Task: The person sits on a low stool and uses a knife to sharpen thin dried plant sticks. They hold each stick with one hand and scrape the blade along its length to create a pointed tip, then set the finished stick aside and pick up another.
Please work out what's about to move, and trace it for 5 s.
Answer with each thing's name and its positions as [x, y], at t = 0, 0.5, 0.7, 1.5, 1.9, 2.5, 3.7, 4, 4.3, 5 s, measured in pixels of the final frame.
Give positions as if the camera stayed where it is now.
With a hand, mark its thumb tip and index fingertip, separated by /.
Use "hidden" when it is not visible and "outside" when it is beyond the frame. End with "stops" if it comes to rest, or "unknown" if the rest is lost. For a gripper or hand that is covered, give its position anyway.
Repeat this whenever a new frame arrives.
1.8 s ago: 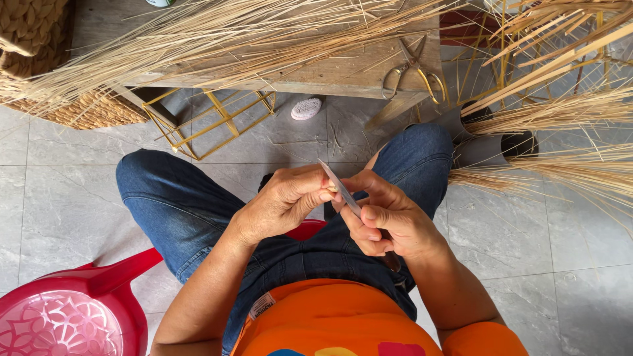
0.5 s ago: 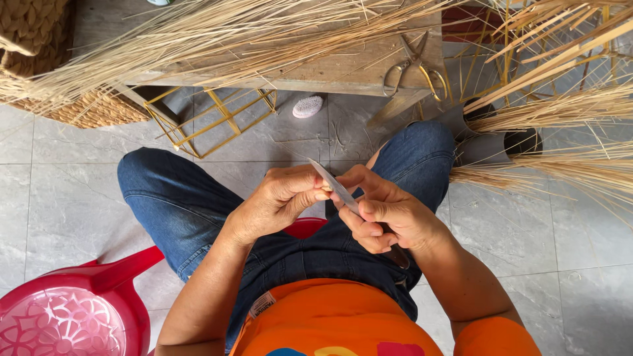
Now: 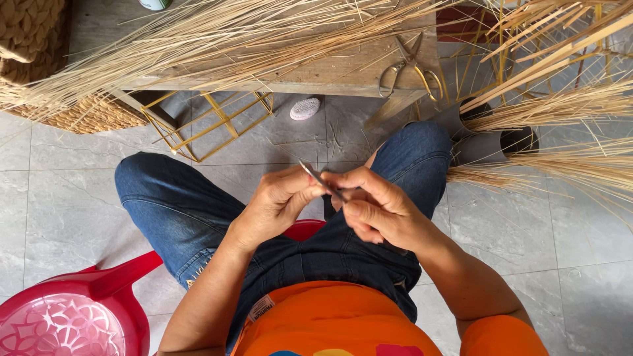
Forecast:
kitchen knife with red and black handle: [348, 203] [353, 205] [359, 217] [359, 230] [361, 234] [360, 215] [356, 228] [356, 224] [363, 222] [354, 214]
long thin dried plant stick: [318, 185] [319, 184] [321, 199] [319, 209] [323, 218] [328, 193] [320, 209] [325, 212] [327, 205] [318, 196]
left hand: [325, 197]/[331, 186] [329, 196]/[335, 191] [327, 207]/[336, 202] [323, 221]/[334, 222] [329, 226]/[338, 224] [335, 207]/[342, 204] [323, 218]/[334, 218] [329, 214]/[336, 212] [331, 208]/[342, 205] [321, 203]/[334, 199]
right hand: [355, 208]/[330, 184] [356, 211]/[336, 183] [368, 210]/[335, 201] [369, 221]/[335, 211] [364, 232]/[335, 212] [363, 220]/[342, 195] [366, 219]/[336, 214] [362, 219]/[335, 205] [368, 209]/[339, 204] [363, 200]/[331, 198]

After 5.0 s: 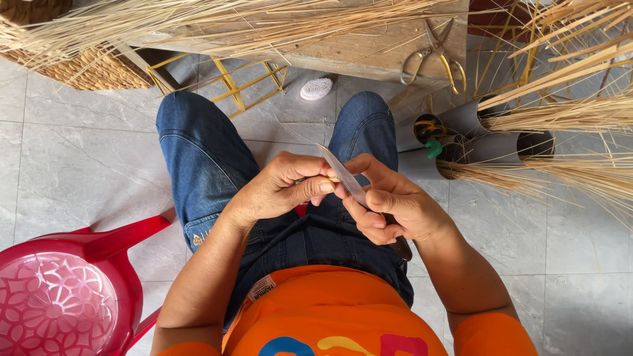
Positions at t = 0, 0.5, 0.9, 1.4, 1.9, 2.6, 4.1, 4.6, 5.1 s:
kitchen knife with red and black handle: [366, 203] [371, 206] [379, 178] [410, 156] [363, 186] [370, 180] [379, 192] [366, 197] [364, 198]
long thin dried plant stick: [328, 180] [334, 183] [328, 162] [319, 149] [332, 162] [309, 166] [322, 165] [322, 173] [322, 174]
left hand: [331, 187]/[345, 184] [336, 192]/[348, 191] [346, 168]/[353, 154] [326, 155]/[320, 142] [333, 167]/[345, 164] [341, 172]/[339, 171] [342, 172]/[352, 162] [343, 181]/[352, 166] [344, 182]/[347, 166]
right hand: [377, 189]/[343, 183] [378, 195]/[349, 188] [389, 172]/[363, 156] [426, 151]/[398, 126] [373, 173]/[341, 161] [372, 180]/[348, 165] [403, 188]/[360, 146] [379, 193]/[349, 168] [378, 194]/[349, 175]

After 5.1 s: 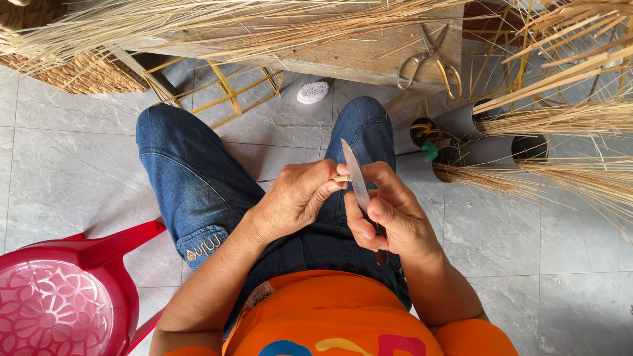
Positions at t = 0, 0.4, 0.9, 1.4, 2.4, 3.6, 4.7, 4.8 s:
kitchen knife with red and black handle: [364, 204] [366, 204] [365, 193] [351, 192] [367, 188] [369, 195] [389, 213] [389, 196]
long thin dried plant stick: [321, 179] [322, 181] [323, 171] [319, 164] [335, 168] [333, 183] [340, 203] [344, 182]
left hand: [343, 187]/[346, 172] [342, 188]/[343, 173] [343, 175]/[336, 167] [328, 167]/[324, 167] [341, 172]/[338, 162] [333, 187]/[349, 183] [346, 205]/[341, 213] [350, 192]/[345, 199]
right hand: [378, 199]/[349, 181] [378, 195]/[353, 184] [378, 182]/[353, 171] [351, 179]/[331, 157] [371, 174]/[347, 165] [374, 181]/[349, 184] [379, 203]/[352, 201] [376, 194]/[353, 188]

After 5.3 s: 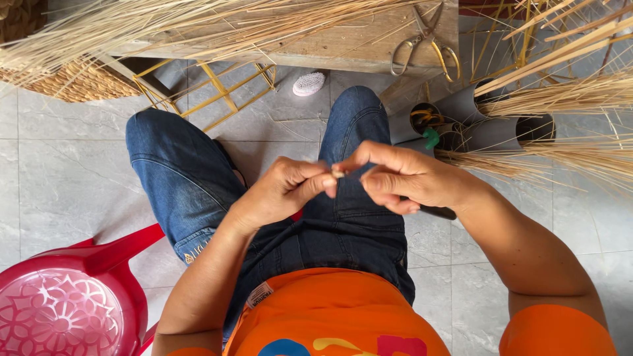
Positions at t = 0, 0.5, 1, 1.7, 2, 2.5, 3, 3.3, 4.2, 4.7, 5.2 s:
kitchen knife with red and black handle: [378, 185] [373, 179] [361, 147] [377, 137] [339, 193] [378, 153] [379, 137] [367, 139] [372, 128] [364, 119] [357, 115]
long thin dried plant stick: [332, 175] [330, 164] [309, 154] [305, 145] [302, 138] [303, 150] [308, 145] [308, 145] [292, 130] [287, 119] [282, 117]
left hand: [335, 186]/[344, 183] [334, 172]/[338, 181] [319, 160]/[332, 150] [332, 143]/[341, 129] [326, 140]/[334, 126] [328, 147]/[337, 130] [337, 141]/[341, 123] [337, 142]/[341, 124] [331, 127]/[339, 109] [327, 119]/[333, 100] [321, 114]/[328, 93]
right hand: [370, 181]/[340, 178] [364, 171]/[338, 163] [361, 131]/[337, 132] [389, 118]/[353, 112] [341, 182]/[318, 172] [385, 165]/[363, 132] [394, 145]/[367, 107] [379, 146]/[354, 111] [388, 128]/[357, 102] [378, 119]/[350, 93] [369, 115]/[347, 88]

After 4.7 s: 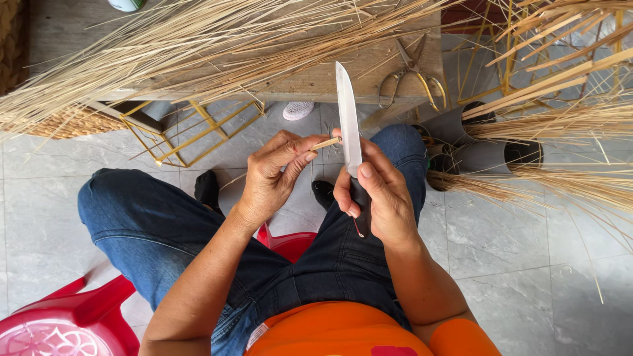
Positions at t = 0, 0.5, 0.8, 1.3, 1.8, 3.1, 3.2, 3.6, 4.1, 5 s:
kitchen knife with red and black handle: [353, 160] [346, 157] [346, 161] [357, 148] [388, 113] [323, 132] [326, 129] [326, 129] [325, 128] [408, 128]
long thin dried plant stick: [277, 159] [271, 157] [270, 160] [267, 163] [235, 144] [186, 149] [185, 142] [187, 148] [179, 147] [227, 162]
left hand: [317, 156]/[322, 138] [311, 153]/[316, 133] [311, 155]/[316, 136] [309, 148]/[319, 131] [316, 120]/[336, 101] [288, 110]/[288, 114] [292, 110]/[293, 114] [294, 111]/[295, 114] [292, 107]/[293, 110] [331, 134]/[339, 119]
right hand: [367, 162]/[338, 133] [358, 159]/[335, 129] [356, 165]/[335, 134] [367, 151]/[347, 121] [396, 115]/[383, 90] [315, 99]/[309, 113] [316, 99]/[311, 113] [317, 99]/[312, 114] [319, 98]/[313, 111] [430, 143]/[398, 106]

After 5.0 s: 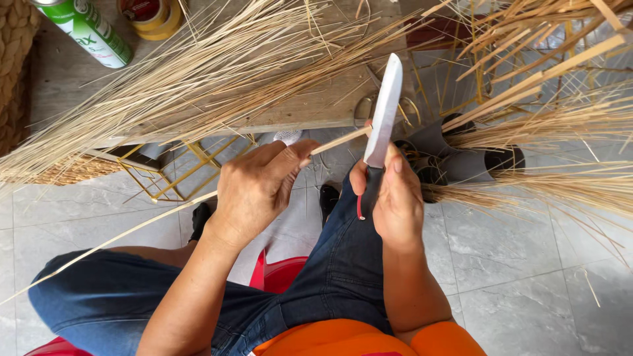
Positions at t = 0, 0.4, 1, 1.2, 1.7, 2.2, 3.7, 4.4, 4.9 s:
kitchen knife with red and black handle: [378, 148] [388, 197] [333, 240] [332, 238] [329, 223] [330, 220] [309, 200] [285, 219] [298, 223]
long thin dried plant stick: [208, 197] [228, 202] [251, 226] [237, 221] [246, 225] [253, 228] [268, 207] [230, 232] [262, 205]
left hand: [305, 161]/[310, 147] [316, 194]/[322, 179] [307, 226]/[303, 226] [304, 225]/[298, 224] [298, 216]/[286, 217] [303, 218]/[302, 216] [286, 201]/[281, 181] [236, 217]/[232, 213] [280, 209]/[275, 189]
right hand: [399, 161]/[368, 128] [409, 210]/[359, 166] [349, 241]/[304, 214] [347, 237]/[305, 216] [330, 225]/[301, 200] [335, 210]/[298, 209] [317, 210]/[285, 199] [275, 212]/[265, 193] [280, 201]/[276, 208]

